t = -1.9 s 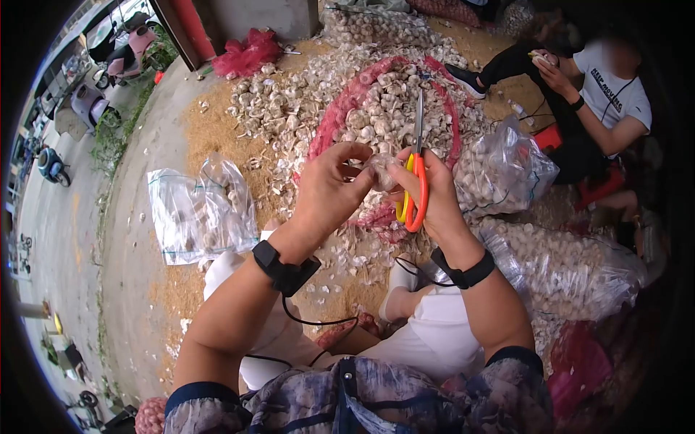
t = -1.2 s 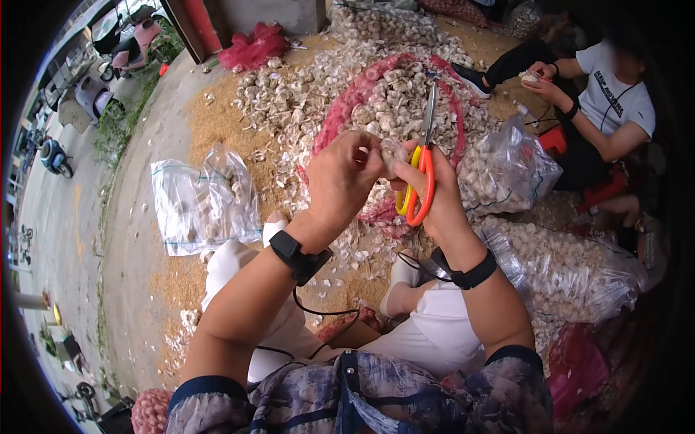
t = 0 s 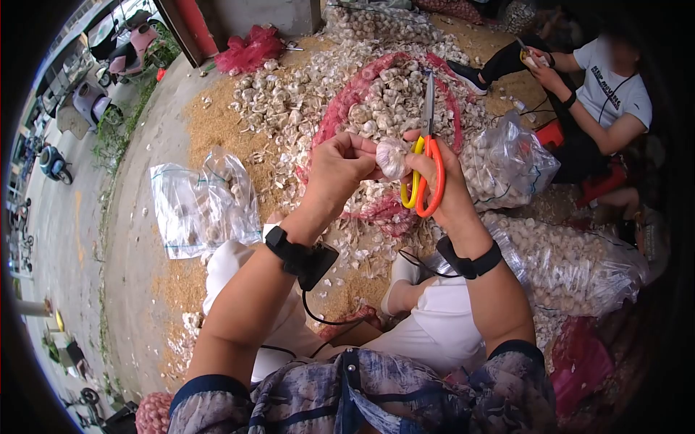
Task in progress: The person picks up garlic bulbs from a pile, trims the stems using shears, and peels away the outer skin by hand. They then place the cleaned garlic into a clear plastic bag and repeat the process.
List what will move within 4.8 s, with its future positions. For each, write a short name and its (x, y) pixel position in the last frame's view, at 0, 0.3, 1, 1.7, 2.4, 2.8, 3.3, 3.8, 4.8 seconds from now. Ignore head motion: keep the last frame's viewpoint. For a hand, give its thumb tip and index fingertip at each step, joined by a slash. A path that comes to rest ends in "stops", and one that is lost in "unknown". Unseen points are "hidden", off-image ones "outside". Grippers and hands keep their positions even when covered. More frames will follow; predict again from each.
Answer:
orange and yellow handled shears: (427, 145) (424, 144) (424, 145) (423, 146) (410, 153) (411, 153) (407, 163) (409, 147) (420, 141)
white garlic bulb: (392, 158) (393, 156) (392, 158) (393, 159) (388, 164) (385, 170) (388, 189) (380, 165) (387, 153)
left hand: (376, 157)/(376, 149) (379, 158)/(377, 152) (377, 155)/(374, 151) (376, 160)/(372, 154) (369, 165)/(363, 160) (378, 166)/(375, 162) (379, 179)/(382, 174) (350, 149)/(344, 143) (362, 173)/(366, 170)
right hand: (411, 156)/(408, 137) (403, 158)/(409, 135) (407, 156)/(407, 137) (403, 159)/(405, 139) (392, 169)/(396, 145) (395, 167)/(396, 148) (395, 177)/(390, 161) (392, 163)/(392, 139) (406, 149)/(397, 132)

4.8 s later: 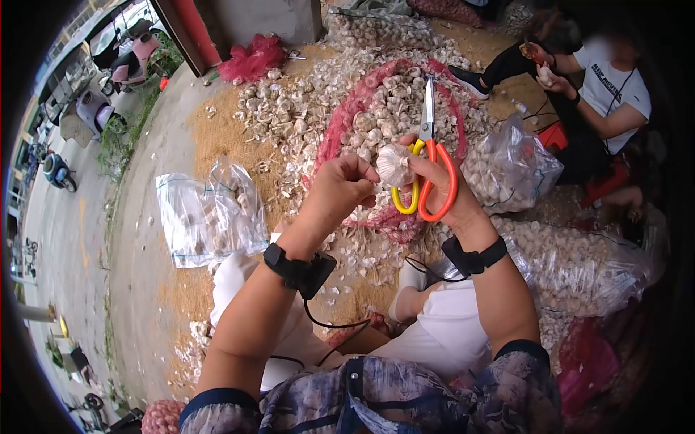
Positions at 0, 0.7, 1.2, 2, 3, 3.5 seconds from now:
orange and yellow handled shears: (427, 151) (418, 153) (412, 157) (413, 157) (428, 151) (427, 152)
left hand: (370, 183)/(374, 180) (380, 168)/(368, 151) (378, 172)/(369, 159) (380, 171)/(382, 154) (377, 162)/(375, 154) (376, 170)/(375, 165)
right hand: (414, 160)/(404, 142) (398, 176)/(399, 137) (394, 175)/(398, 140) (405, 177)/(403, 143) (417, 159)/(407, 138) (417, 157)/(406, 136)

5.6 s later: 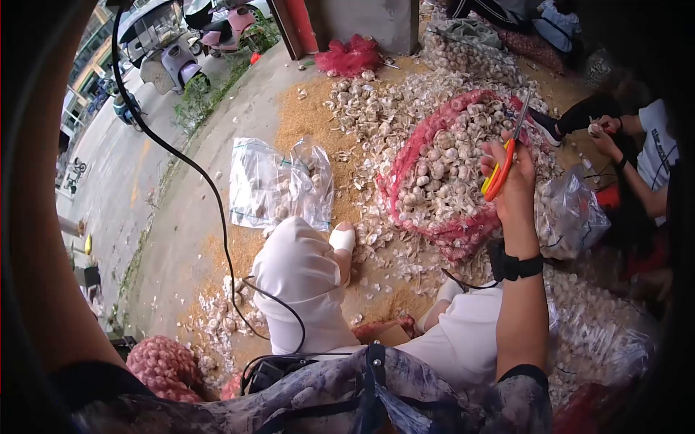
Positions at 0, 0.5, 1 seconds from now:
orange and yellow handled shears: hidden (514, 162) (504, 190)
white garlic bulb: hidden (275, 134) (294, 185)

